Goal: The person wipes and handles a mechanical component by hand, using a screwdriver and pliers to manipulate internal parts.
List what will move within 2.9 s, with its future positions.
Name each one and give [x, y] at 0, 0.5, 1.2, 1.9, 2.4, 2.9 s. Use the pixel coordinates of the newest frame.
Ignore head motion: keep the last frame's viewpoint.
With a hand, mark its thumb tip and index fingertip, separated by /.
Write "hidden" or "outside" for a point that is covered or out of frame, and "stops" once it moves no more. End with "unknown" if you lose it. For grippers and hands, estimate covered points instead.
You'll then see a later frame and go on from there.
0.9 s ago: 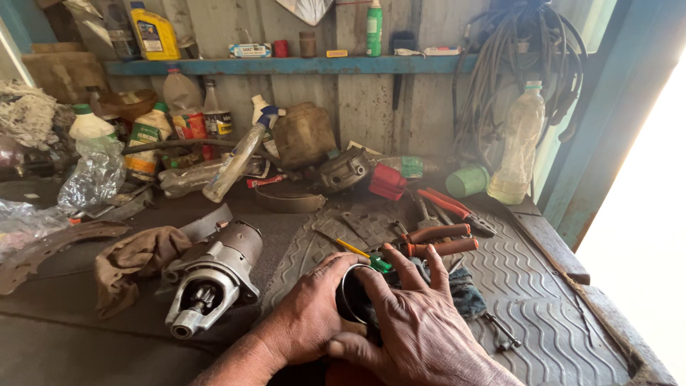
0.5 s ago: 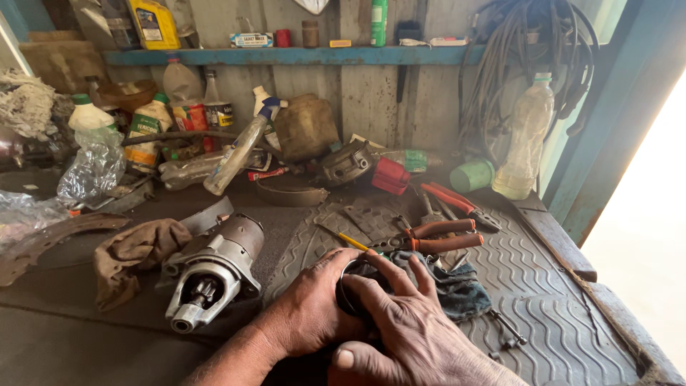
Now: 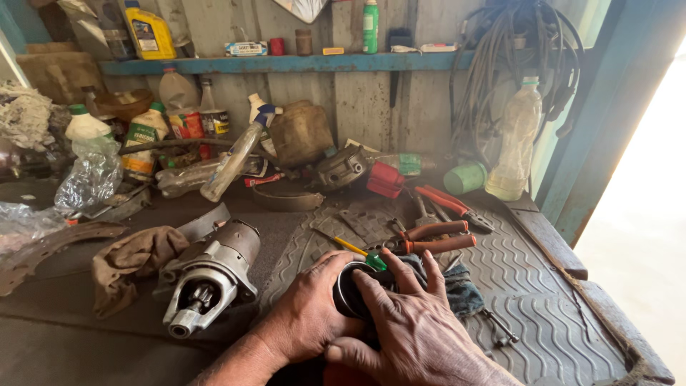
dark blue-grey rag: [448, 287] [445, 284] [458, 265] [431, 287] [437, 283] [437, 286]
left hand: [370, 323]/[362, 257] [374, 325]/[359, 260] [359, 332]/[359, 251] [366, 335]/[357, 251] [370, 324]/[359, 258] [362, 324]/[356, 256]
right hand: [333, 356]/[360, 273] [362, 323]/[363, 283] [485, 229]/[487, 207] [443, 256]/[435, 249] [347, 339]/[362, 260] [336, 354]/[358, 257]

